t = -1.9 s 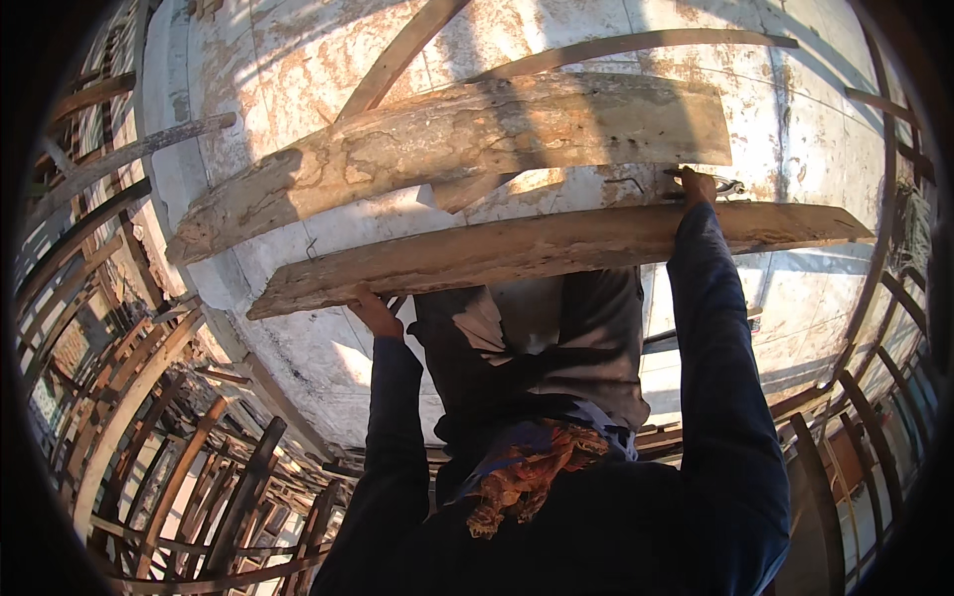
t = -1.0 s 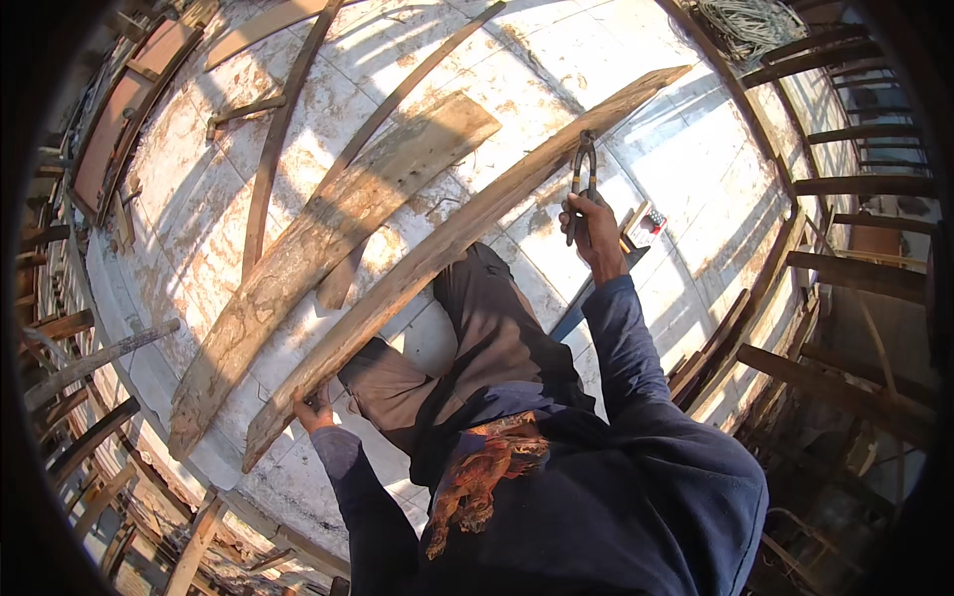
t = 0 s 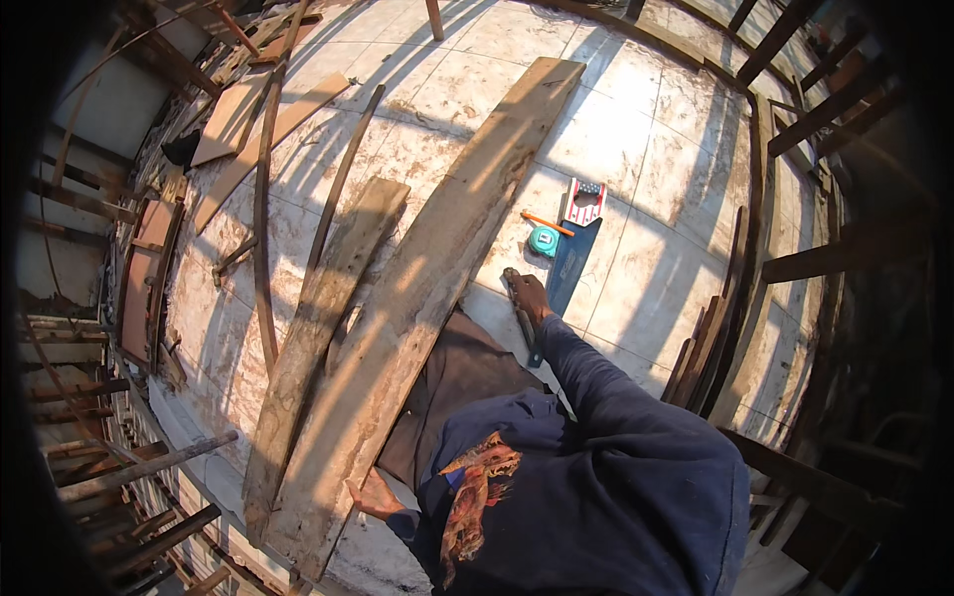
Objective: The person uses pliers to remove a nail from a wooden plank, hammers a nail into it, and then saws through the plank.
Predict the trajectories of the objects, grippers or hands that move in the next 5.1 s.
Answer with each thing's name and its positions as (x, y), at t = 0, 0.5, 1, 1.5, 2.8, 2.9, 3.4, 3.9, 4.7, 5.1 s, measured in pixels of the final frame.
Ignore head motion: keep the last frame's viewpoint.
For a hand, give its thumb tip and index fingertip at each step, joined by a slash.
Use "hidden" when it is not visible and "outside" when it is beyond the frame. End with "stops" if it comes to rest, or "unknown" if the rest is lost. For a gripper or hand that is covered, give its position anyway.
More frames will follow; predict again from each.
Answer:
wide weathered wooden plank: (432, 261) (383, 284) (321, 419) (361, 316) (404, 294) (404, 296) (378, 329) (293, 304) (279, 303) (259, 316)
left hand: (345, 485)/(341, 467) (309, 505)/(300, 483) (320, 523)/(306, 513) (318, 485)/(314, 465) (362, 475)/(357, 457) (360, 471)/(354, 454) (347, 452)/(348, 436) (304, 397)/(316, 391) (339, 364)/(297, 370) (333, 361)/(295, 366)
right hand: (509, 275)/(509, 283) (474, 216)/(462, 222) (506, 228)/(477, 239) (534, 319)/(544, 321) (493, 304)/(500, 295) (497, 309)/(503, 297) (503, 292)/(509, 285) (410, 238)/(414, 230) (280, 279)/(278, 265) (261, 254)/(253, 245)

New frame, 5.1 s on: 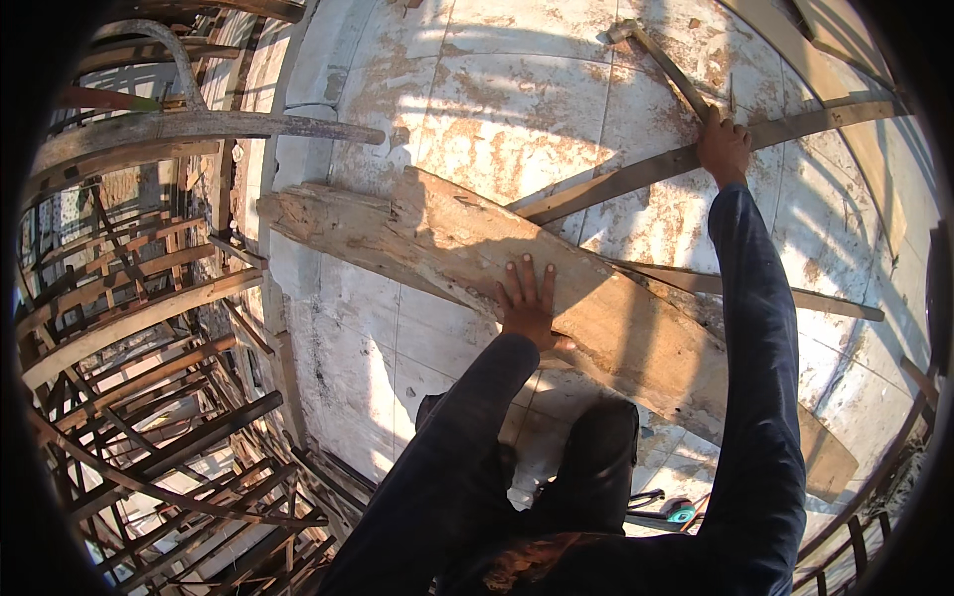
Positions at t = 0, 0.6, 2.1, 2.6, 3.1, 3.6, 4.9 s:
wide weathered wooden plank: (634, 328) (591, 333) (425, 429) (425, 429) (425, 429) (575, 386) (698, 381)
wooden-handled hammer: (663, 63) (619, 107) (388, 293) (371, 300) (357, 327) (508, 402) (618, 548)
left hand: (573, 344)/(549, 264) (581, 341)/(555, 262) (367, 366)/(341, 347) unknown
right hand: (706, 132)/(716, 112) (619, 168)/(631, 182) (420, 283)/(432, 290) (407, 287)/(424, 293) (413, 325)/(432, 327) (541, 389)/(560, 396) (608, 516)/(606, 522)

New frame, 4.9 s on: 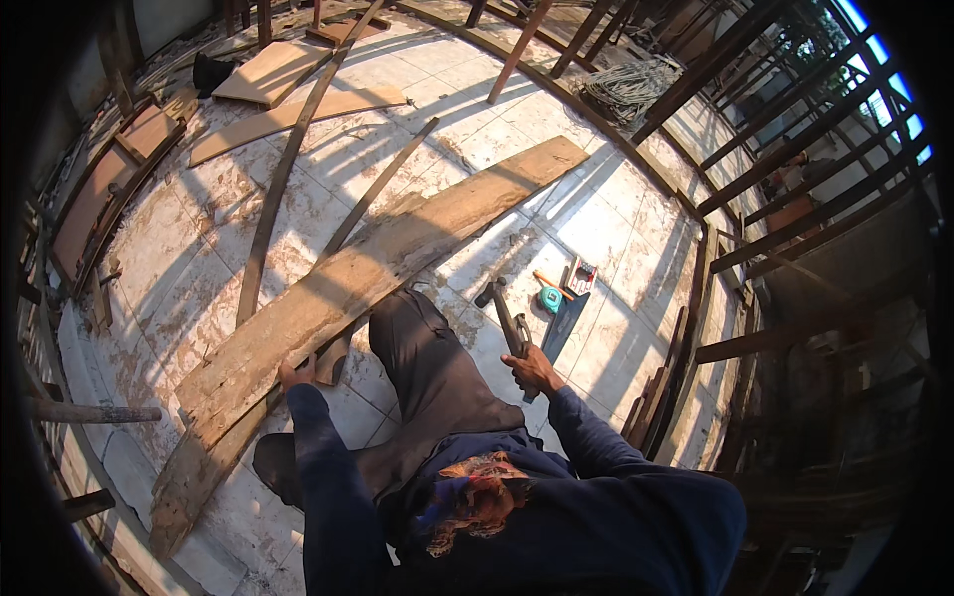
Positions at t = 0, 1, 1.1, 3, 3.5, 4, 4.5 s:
wide weathered wooden plank: (380, 261) (353, 284) (347, 290) (316, 230) (366, 255) (345, 277) (380, 249)
wooden-handled hammer: (508, 328) (513, 375) (511, 375) (498, 367) stops
left hand: (310, 355)/(300, 346) (295, 351)/(303, 350) (296, 351)/(304, 351) (221, 348)/(222, 326) (302, 393)/(288, 365) (297, 352)/(265, 322) (278, 359)/(259, 321)
right hand: (504, 356)/(518, 362) (526, 410)/(533, 413) (527, 408)/(534, 412) (526, 412)/(536, 404) (535, 366)/(547, 361) (521, 371)/(530, 361) (555, 335)/(565, 329)

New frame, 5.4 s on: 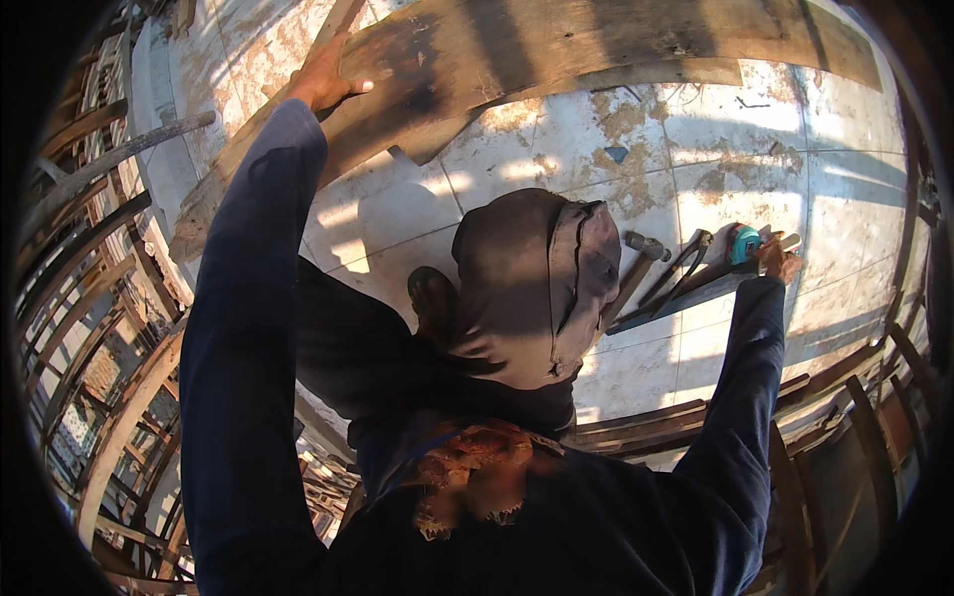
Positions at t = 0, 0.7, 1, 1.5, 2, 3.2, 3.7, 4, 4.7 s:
wide weathered wooden plank: (574, 33) (503, 31) (476, 36) (529, 20) (415, 23) (464, 46) (495, 48) (487, 52) (638, 7)
handsaw with stars-and-stripes handle: (715, 280) hidden (81, 438) (218, 277) (128, 420) (315, 396) (269, 478) (277, 564) (399, 539)
left hand: (369, 83)/(349, 32) (414, 107)/(370, 75) (376, 96)/(361, 71) (281, 150)/(276, 167) (192, 178)/(201, 184) (211, 216)/(213, 216) (215, 183)/(193, 186) (288, 80)/(277, 77) (273, 69)/(265, 96)
right hand: (776, 234)/(775, 251) (848, 518)/(908, 356) (319, 348)/(357, 254) (564, 223)/(550, 182) (438, 277)/(458, 208) (523, 301)/(530, 241) (455, 357)/(465, 301) (481, 411)/(493, 353) (451, 429)/(463, 390)

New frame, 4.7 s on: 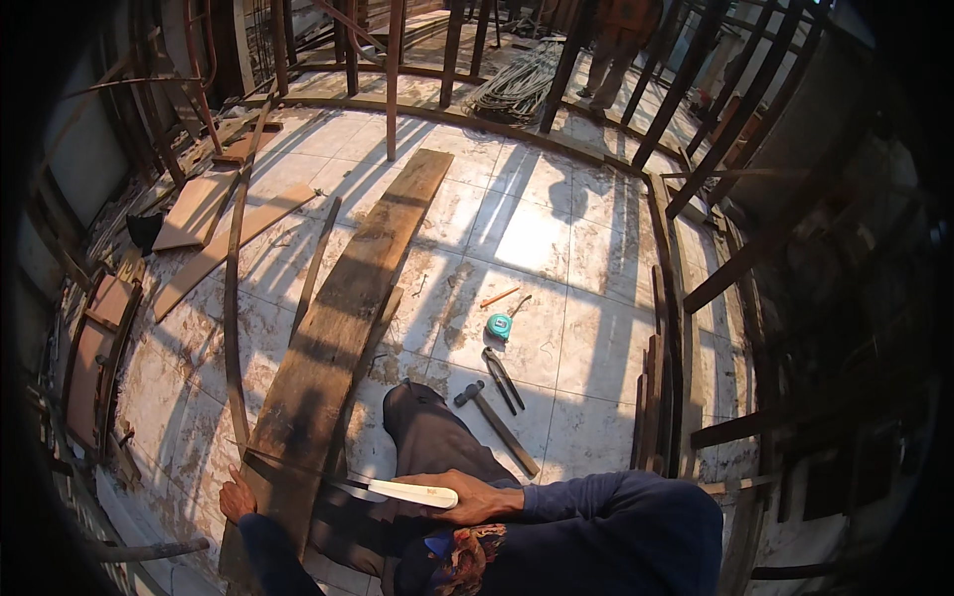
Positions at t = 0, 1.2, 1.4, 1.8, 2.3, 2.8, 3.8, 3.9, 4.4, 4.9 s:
wide weathered wooden plank: (340, 320) (289, 393) (281, 400) (320, 350) (347, 297) (321, 310) (308, 358) (315, 354) (316, 350) (313, 360)
handsaw with stars-and-stripes handle: (358, 486) (283, 458) (280, 450) (290, 431) (289, 442) (288, 446) (302, 449) (306, 443) (305, 447) (385, 469)
left hand: (233, 464)/(236, 490) (210, 450)/(221, 472) (198, 438)/(209, 461) (229, 428)/(236, 454) (227, 441)/(230, 466) (212, 429)/(210, 456) (246, 444)/(225, 452) (257, 449)/(227, 441) (262, 455)/(234, 444) (268, 459)/(243, 453)
right hand: (422, 512)/(392, 480) (345, 482)/(316, 451) (344, 469)/(314, 437) (349, 466)/(323, 429) (336, 476)/(310, 445) (329, 486)/(309, 445) (363, 478)/(343, 441) (362, 477)/(343, 442) (362, 482)/(338, 446) (457, 491)/(429, 464)

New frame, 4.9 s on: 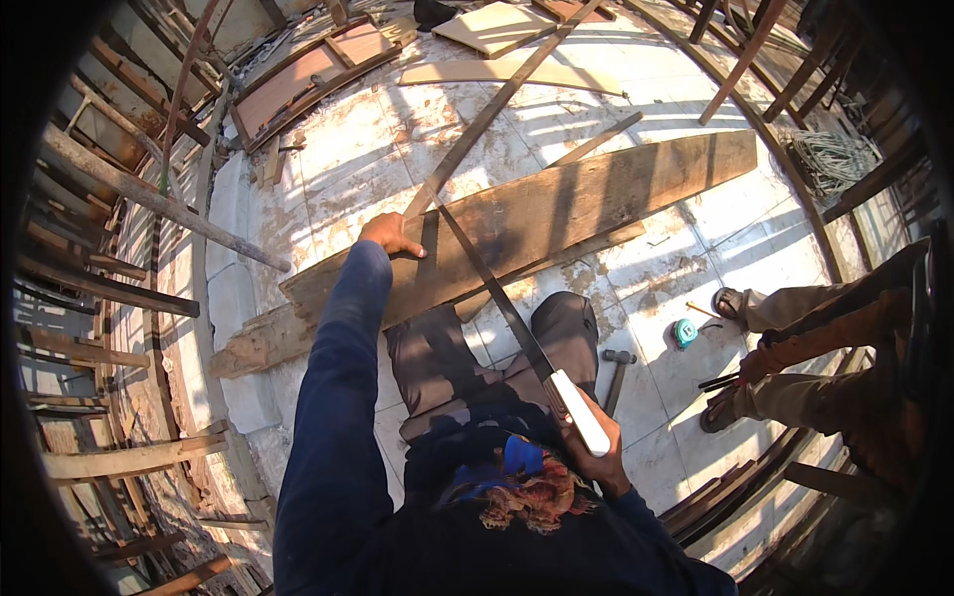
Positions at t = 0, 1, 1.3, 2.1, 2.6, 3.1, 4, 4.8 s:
wide weathered wooden plank: (537, 218) (525, 217) (539, 217) (553, 200) (592, 187) (605, 178) (573, 192) (601, 186)
handsaw with stars-and-stripes handle: (534, 355) (505, 321) (468, 222) (513, 333) (453, 238) (442, 219) (471, 223) (452, 229)
left hand: (422, 256)/(402, 234) (417, 255)/(401, 233) (436, 259)/(414, 233) (410, 249)/(393, 232) (406, 254)/(385, 232) (396, 245)/(386, 223) (377, 241)/(382, 234) (394, 254)/(387, 243)
right hand: (567, 425)/(571, 384) (534, 385)/(536, 342) (498, 298)/(505, 263) (529, 396)/(531, 350) (464, 293)/(472, 252) (453, 277)/(471, 238) (450, 297)/(467, 245) (450, 294)/(468, 247)

